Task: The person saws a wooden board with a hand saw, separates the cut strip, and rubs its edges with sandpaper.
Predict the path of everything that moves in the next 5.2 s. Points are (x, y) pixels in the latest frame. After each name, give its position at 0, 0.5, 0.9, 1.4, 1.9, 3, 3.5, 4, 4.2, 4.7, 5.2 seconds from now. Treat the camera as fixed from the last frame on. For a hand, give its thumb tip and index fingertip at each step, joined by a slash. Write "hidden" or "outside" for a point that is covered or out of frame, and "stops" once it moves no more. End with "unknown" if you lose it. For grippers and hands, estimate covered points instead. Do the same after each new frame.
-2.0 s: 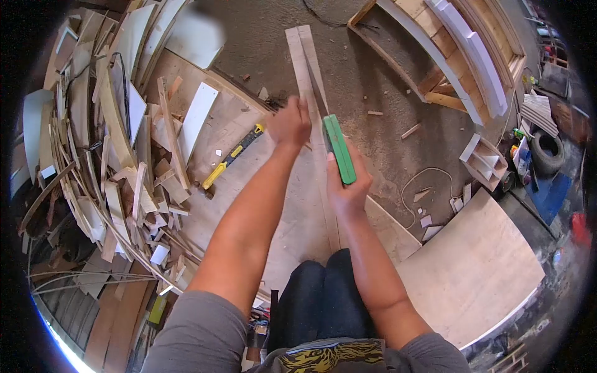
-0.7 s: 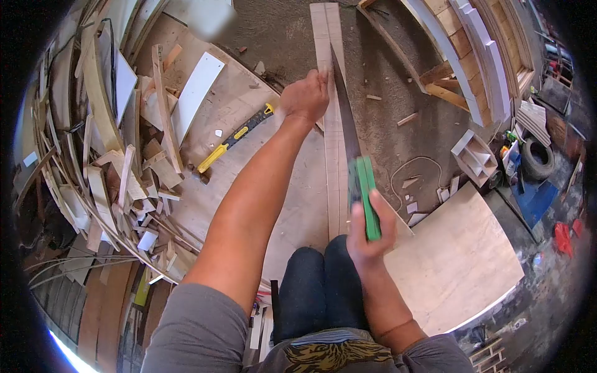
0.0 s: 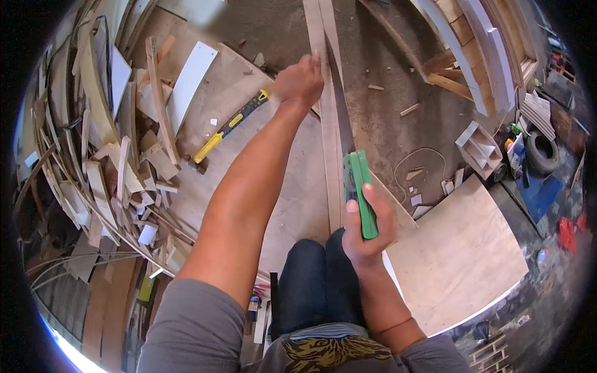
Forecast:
hand saw with green handle: (348, 142) (354, 88) (347, 82) (342, 77) (350, 81) (346, 94) (355, 138) (358, 150) (351, 107) (346, 125) (351, 130)
long narrow wooden board: (330, 117) (331, 116) (334, 114) (334, 113) (331, 106) (333, 101) (330, 108) (332, 114) stops
left hand: (316, 55)/(309, 64) (317, 58)/(312, 69) (320, 58)/(313, 69) (318, 57)/(312, 68) (315, 31)/(310, 42) (316, 22)/(314, 37) stops
right hand: (356, 203)/(370, 187) (361, 132)/(374, 110) (358, 132)/(371, 111) (351, 127)/(363, 107) (362, 120)/(372, 101) (354, 160)/(372, 141) (359, 184)/(372, 169) (360, 214)/(376, 196) (359, 159)/(371, 139) (354, 175)/(367, 156) (359, 181)/(369, 158)

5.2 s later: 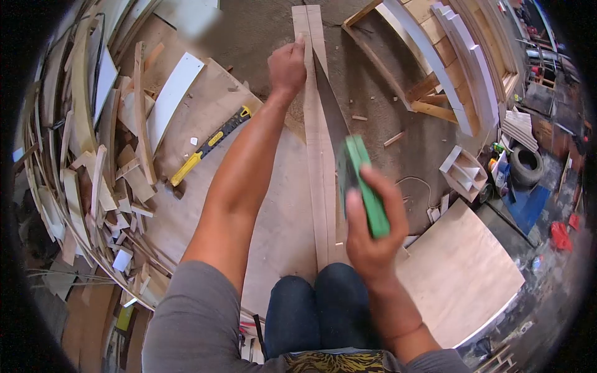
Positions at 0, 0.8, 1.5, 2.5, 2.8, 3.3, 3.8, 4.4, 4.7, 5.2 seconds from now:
hand saw with green handle: (344, 140) (343, 161) (351, 151) (341, 159) (354, 143) (346, 137) (348, 143) (348, 179) (356, 180) (350, 211)
long narrow wooden board: (319, 138) (320, 132) (324, 126) (318, 139) (318, 139) (318, 139) (318, 139) (318, 139) (318, 157) (320, 156)
left hand: (302, 38)/(299, 54) (302, 36)/(300, 54) (304, 42)/(300, 53) (306, 108)/(302, 76) (305, 109)/(305, 73) (302, 111)/(298, 83) (300, 111)/(295, 104) (302, 107)/(295, 106) (318, 60)/(304, 72) (318, 48)/(310, 62)
right hand: (355, 198)/(366, 171) (350, 239)/(366, 216) (366, 235)/(398, 205) (334, 228)/(355, 201) (353, 201)/(372, 171) (343, 200)/(369, 165) (350, 207)/(371, 178) (351, 233)/(372, 206) (355, 234)/(374, 207) (355, 282)/(373, 259)

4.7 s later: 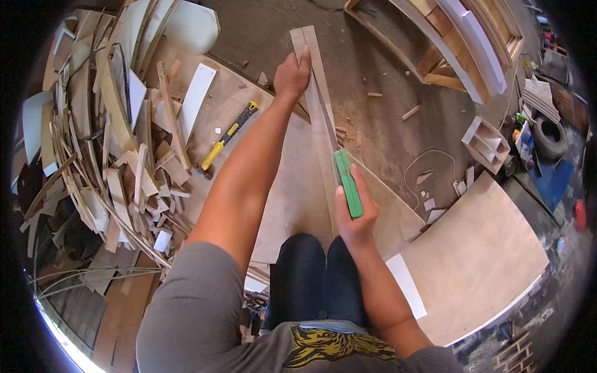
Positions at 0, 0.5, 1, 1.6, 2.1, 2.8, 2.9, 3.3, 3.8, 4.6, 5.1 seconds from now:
hand saw with green handle: (336, 146) (339, 173) (342, 149) (343, 159) (338, 143) (341, 157) (339, 165) (335, 142) (339, 172) stops
left hand: (306, 53)/(298, 64) (303, 43)/(301, 55) (304, 43)/(301, 54) (305, 43)/(298, 56) (304, 42)/(297, 55) (306, 41)/(299, 53) (301, 41)/(294, 53) (304, 43)/(298, 55) (303, 43)/(296, 53) (303, 46)/(299, 58) (307, 64)/(302, 75)
right hand: (339, 190)/(353, 167) (346, 234)/(359, 212) (350, 187)/(360, 167) (347, 201)/(360, 180) (345, 191)/(355, 169) (348, 195)/(360, 174) (347, 205)/(358, 185) (342, 189)/(351, 168) (341, 204)/(352, 183) (348, 211)/(359, 191) (346, 212)/(358, 192)

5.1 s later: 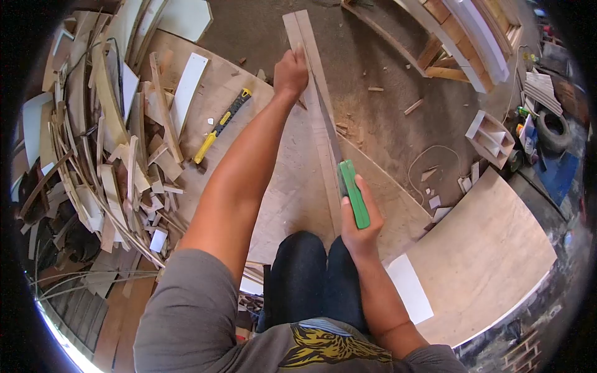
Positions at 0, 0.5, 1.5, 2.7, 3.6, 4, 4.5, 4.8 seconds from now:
hand saw with green handle: (339, 157) (327, 139) (327, 151) (325, 134) (322, 140) (310, 110) (326, 161) (326, 162)
long narrow wooden board: (322, 123) (311, 118) (311, 109) stops
left hand: (301, 47)/(297, 61) (288, 29)/(287, 43) (288, 37)/(291, 53) (288, 42)/(290, 55) (286, 39)/(288, 53) stops
right hand: (347, 201)/(360, 178) (335, 178)/(348, 152) (338, 201)/(350, 178) (332, 177)/(345, 154) (327, 183)/(336, 160) (321, 148)/(331, 121) (338, 216)/(349, 194) (332, 209)/(344, 188)

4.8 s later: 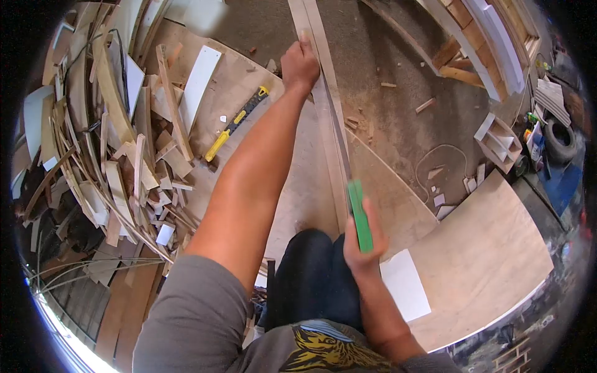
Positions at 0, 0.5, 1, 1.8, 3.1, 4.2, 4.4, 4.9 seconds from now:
hand saw with green handle: (348, 173) (349, 167) (338, 130) (340, 134) (416, 141) (397, 161) stops
long narrow wooden board: (327, 110) (328, 111) (327, 111) (327, 113) (318, 113) (320, 117) (321, 123) (339, 156)
left hand: (304, 35)/(306, 51) (305, 35)/(307, 51) (303, 37)/(306, 51) (305, 36)/(305, 49) (348, 115)/(335, 84) (346, 115)/(334, 82) (347, 115)/(335, 84) (353, 194)/(319, 176)
right hand: (352, 220)/(364, 200) (352, 202)/(365, 181) (347, 180)/(356, 157) (346, 182)/(357, 159) (407, 174)/(417, 175) (405, 179)/(411, 181) stops

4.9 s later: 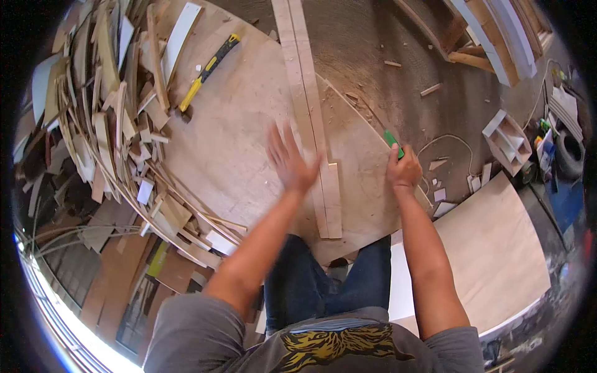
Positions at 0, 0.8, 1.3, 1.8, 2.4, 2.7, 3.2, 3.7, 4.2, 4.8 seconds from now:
hand saw with green handle: (383, 129) (391, 115) (319, 225) (311, 220) (303, 212) (299, 215) (256, 240) (261, 224) stops
long narrow wooden board: (306, 98) (306, 98) (306, 98) (306, 98) (306, 98) (306, 98) (306, 98) (329, 104) (312, 137) (282, 185)
thin wooden offcut strip: hidden hidden hidden hidden hidden hidden hidden hidden (306, 177) (287, 233)
left hand: (325, 150)/(284, 124) (345, 217)/(323, 208) (353, 256)/(333, 255) (352, 263)/(334, 258) (330, 264)/(323, 258) (302, 264)/(291, 259) (283, 271)/(273, 265) (285, 270)/(274, 263) (277, 270)/(274, 260) (277, 274)/(274, 268)
right hand: (394, 145)/(401, 151) (404, 146)/(410, 138) (349, 249)/(350, 248) (342, 243)/(341, 241) (342, 240)/(340, 235) (335, 243)/(334, 238) (279, 265)/(276, 257) (320, 221)/(334, 214) (296, 236)/(312, 216) (287, 257)/(288, 245)

